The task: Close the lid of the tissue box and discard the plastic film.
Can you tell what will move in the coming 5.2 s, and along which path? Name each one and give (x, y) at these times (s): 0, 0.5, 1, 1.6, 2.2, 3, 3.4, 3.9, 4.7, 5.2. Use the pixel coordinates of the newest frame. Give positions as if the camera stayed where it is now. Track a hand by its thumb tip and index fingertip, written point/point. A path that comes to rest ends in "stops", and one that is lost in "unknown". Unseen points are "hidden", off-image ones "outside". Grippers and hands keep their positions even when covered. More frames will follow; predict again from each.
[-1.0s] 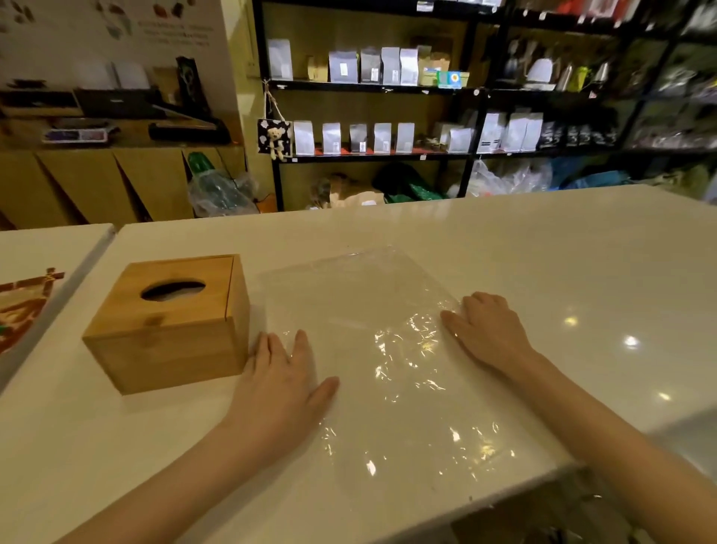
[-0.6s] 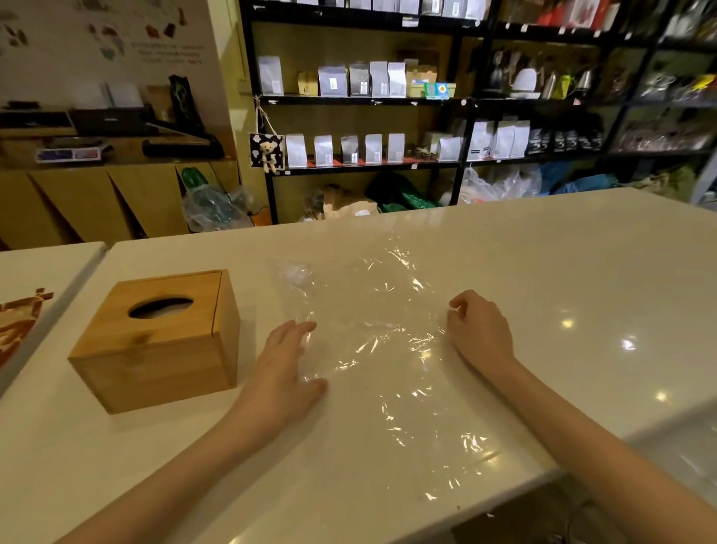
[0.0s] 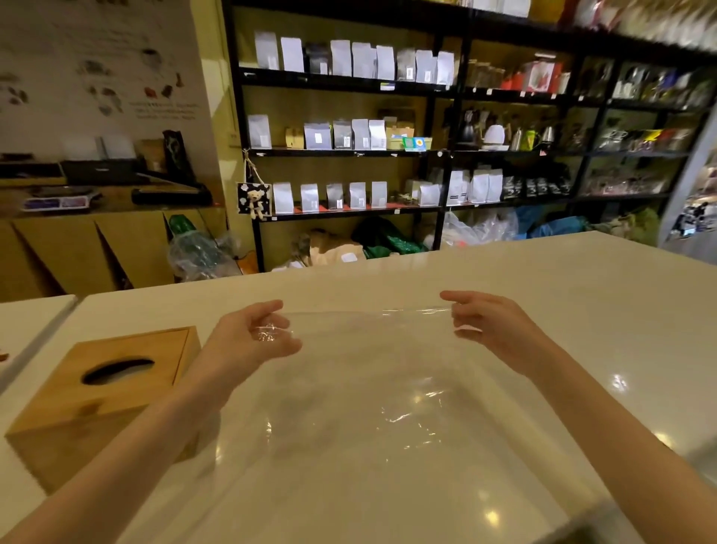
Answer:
clear plastic film: (364, 398) (359, 354) (347, 248) (333, 271) (304, 292) (315, 302) (322, 315) (342, 341) outside outside
left hand: (303, 339)/(287, 300) (289, 263)/(291, 255) (298, 214)/(206, 163) (277, 243)/(291, 244) (242, 232)/(230, 203) (253, 260)/(253, 237) (313, 298)/(309, 260) (304, 300)/(314, 292) outside outside
right hand: (454, 313)/(438, 297) (432, 285)/(428, 270) (397, 216)/(391, 213) (381, 237)/(370, 239) (361, 230)/(346, 224) (368, 250)/(365, 241) (360, 252)/(358, 251) (369, 260)/(361, 256) outside outside

